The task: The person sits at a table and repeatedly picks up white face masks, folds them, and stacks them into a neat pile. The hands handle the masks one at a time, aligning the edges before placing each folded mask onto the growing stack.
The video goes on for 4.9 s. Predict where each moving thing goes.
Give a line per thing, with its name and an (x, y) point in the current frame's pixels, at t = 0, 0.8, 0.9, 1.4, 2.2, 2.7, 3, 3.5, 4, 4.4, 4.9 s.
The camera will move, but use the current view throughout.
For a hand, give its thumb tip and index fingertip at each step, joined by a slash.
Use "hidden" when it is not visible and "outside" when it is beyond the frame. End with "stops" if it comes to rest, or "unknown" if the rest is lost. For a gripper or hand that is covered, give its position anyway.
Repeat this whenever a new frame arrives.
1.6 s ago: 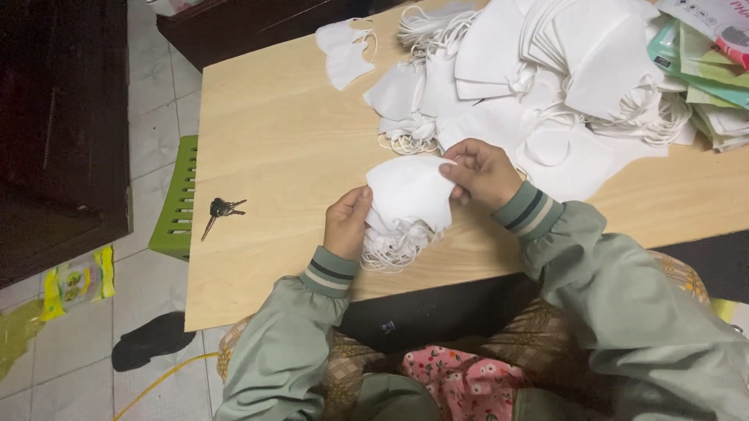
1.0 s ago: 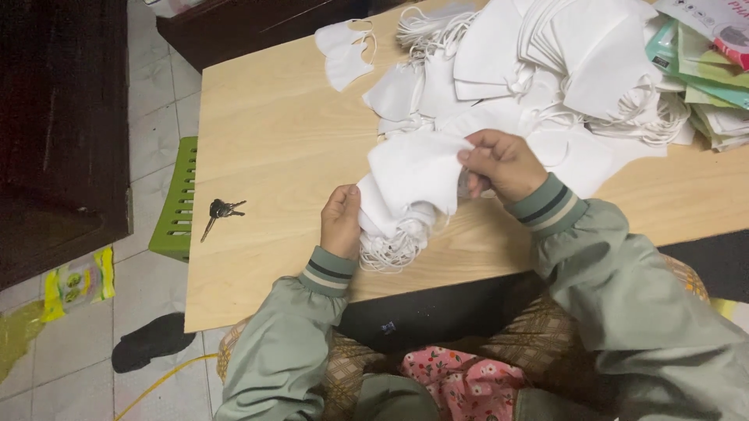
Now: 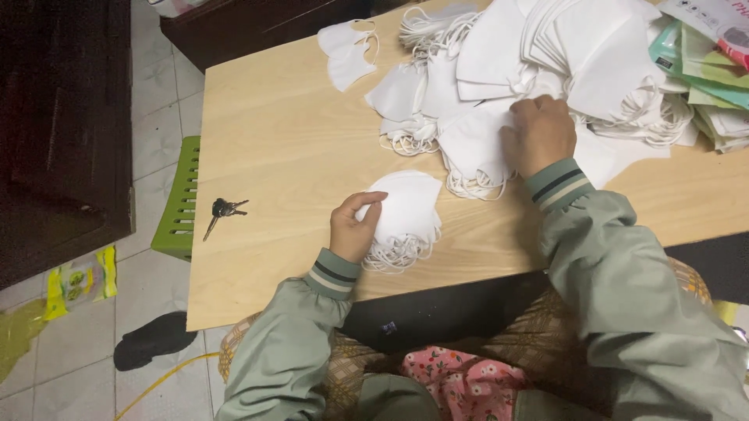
stack of white face masks: (403, 216) (403, 217) (403, 217) (399, 224) (405, 222) (406, 233) (407, 224) (406, 220) (406, 220) (406, 221) (405, 228)
white face mask: (476, 146) (475, 146) (475, 147) (443, 161) (407, 217) hidden hidden hidden hidden hidden hidden
white face mask: hidden hidden hidden hidden (472, 152) (422, 201) (409, 214) (409, 215) (409, 215) (409, 216) (402, 224)
white face mask: hidden hidden hidden hidden hidden (477, 137) (477, 137) (472, 149) (471, 149) (471, 150) (444, 175)
left hand: (378, 202)/(385, 193) (380, 205)/(388, 198) (379, 205)/(388, 197) (376, 193)/(388, 196) (385, 202)/(384, 206) (362, 193)/(379, 191) (381, 203)/(378, 183) (381, 202)/(385, 187) (382, 204)/(392, 196) (383, 206)/(394, 198) (371, 189)/(391, 197)
right hand: (510, 129)/(519, 109) (515, 132)/(515, 112) (518, 130)/(514, 123) (489, 135)/(491, 130) (506, 139)/(510, 127) (447, 170)/(450, 158) (431, 179)/(434, 169) (511, 140)/(510, 127) (504, 149)/(506, 132) (501, 150)/(503, 131) (467, 165)/(466, 157)

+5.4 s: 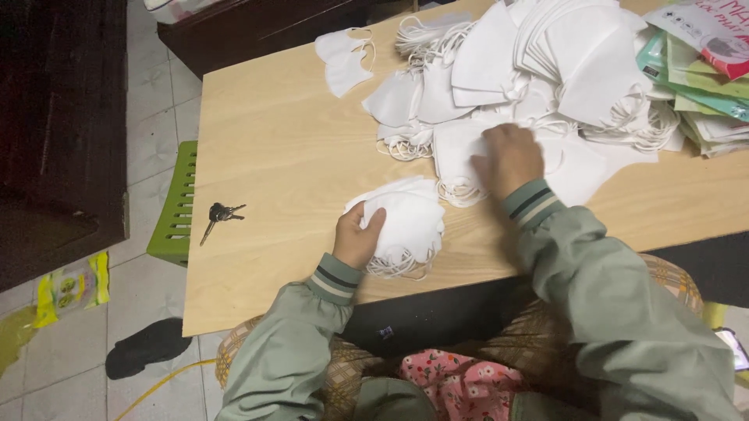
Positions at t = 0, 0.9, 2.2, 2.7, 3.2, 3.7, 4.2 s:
white face mask: (463, 154) (412, 213) hidden hidden hidden hidden hidden
white face mask: hidden hidden (469, 155) (416, 210) (410, 221) (409, 222) hidden
white face mask: hidden hidden hidden (468, 148) (468, 148) (455, 145) (408, 220)
left hand: (383, 205)/(384, 200) (355, 189)/(382, 194) (380, 211)/(385, 199) (376, 199)/(387, 198) (381, 208)/(385, 203) (381, 203)/(389, 202) (378, 214)/(375, 203)
right hand: (475, 157)/(485, 135) (438, 177)/(435, 185) (505, 146)/(509, 136) (433, 188)/(437, 178) (487, 149)/(502, 110) (495, 131)/(498, 125) (477, 153)/(488, 129)

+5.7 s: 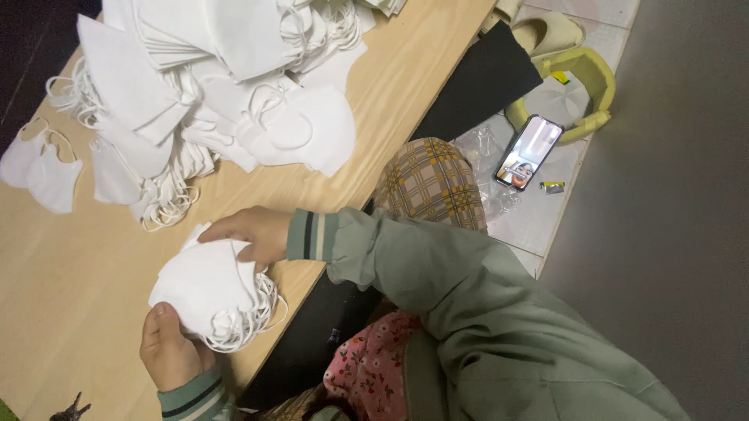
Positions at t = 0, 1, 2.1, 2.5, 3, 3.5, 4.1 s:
stack of white face masks: (213, 292) (214, 285) (225, 281) stops
left hand: (162, 307)/(175, 298) (161, 305)/(155, 286) (198, 297)/(180, 291) (201, 295)/(182, 289) stops
right hand: (246, 257)/(201, 239) (219, 238)/(199, 234) (508, 194)/(513, 201) (507, 182)/(513, 196) (505, 185)/(512, 191) (515, 181)/(517, 195) (532, 187)/(536, 200)

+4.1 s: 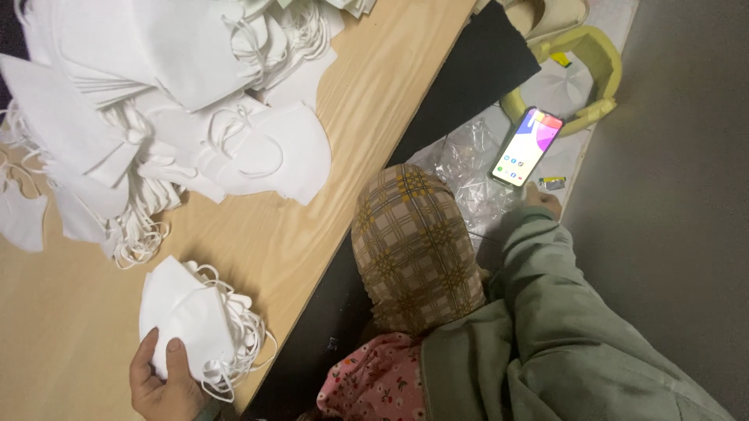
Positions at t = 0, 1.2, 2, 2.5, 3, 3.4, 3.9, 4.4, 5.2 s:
stack of white face masks: (197, 325) (195, 336) (191, 307) (212, 337) (217, 359) (193, 329) stops
white face mask: hidden (253, 151) (190, 326) (180, 325) (149, 346) (204, 356) (216, 354) stops
white face mask: hidden hidden hidden hidden hidden (265, 159) (265, 159) (265, 159) (208, 207)
left hand: (175, 339)/(156, 334) (175, 348)/(169, 338) (166, 344)/(173, 339) (153, 354)/(159, 353) (136, 379)/(128, 378) (163, 369)/(160, 359) (179, 356)/(170, 336) (179, 353)/(176, 335) (173, 351)/(176, 332)
right hand: (532, 185)/(537, 198) (263, 193)/(235, 184) (198, 352)/(198, 356) (176, 285)/(181, 236) (162, 304)/(161, 299) (173, 273)/(172, 267) (243, 230)/(224, 225) (226, 220)/(196, 207) (175, 260)/(154, 252)

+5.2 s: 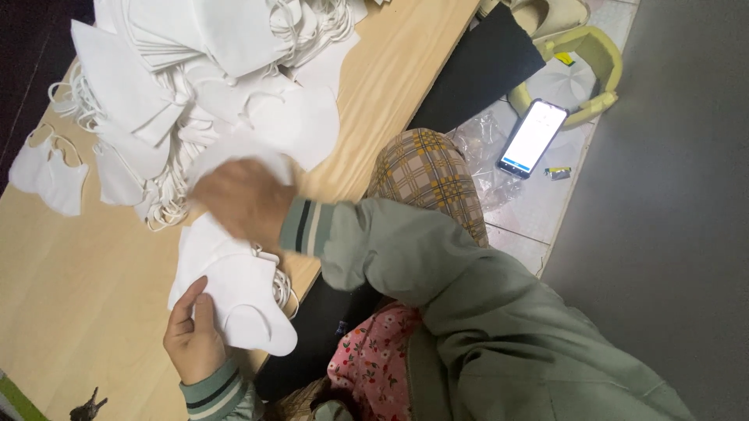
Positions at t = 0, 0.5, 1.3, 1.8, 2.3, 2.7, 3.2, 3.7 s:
white face mask: (240, 161) (205, 293) (215, 299) (215, 299) (222, 298) stops
white face mask: (298, 123) (298, 123) (294, 128) (292, 141) (289, 150) stops
left hand: (199, 296)/(202, 282) (187, 299)/(191, 286) (191, 297)/(187, 284) (190, 298)/(188, 285) (198, 298)/(154, 292) (201, 296)/(196, 288) stops
right hand: (206, 212)/(187, 203) (248, 369)/(233, 357) (284, 181)/(256, 167) (280, 181)/(261, 181) (281, 189)/(260, 188) (278, 190)/(259, 190) (289, 179)/(268, 172) (286, 181)/(270, 178)

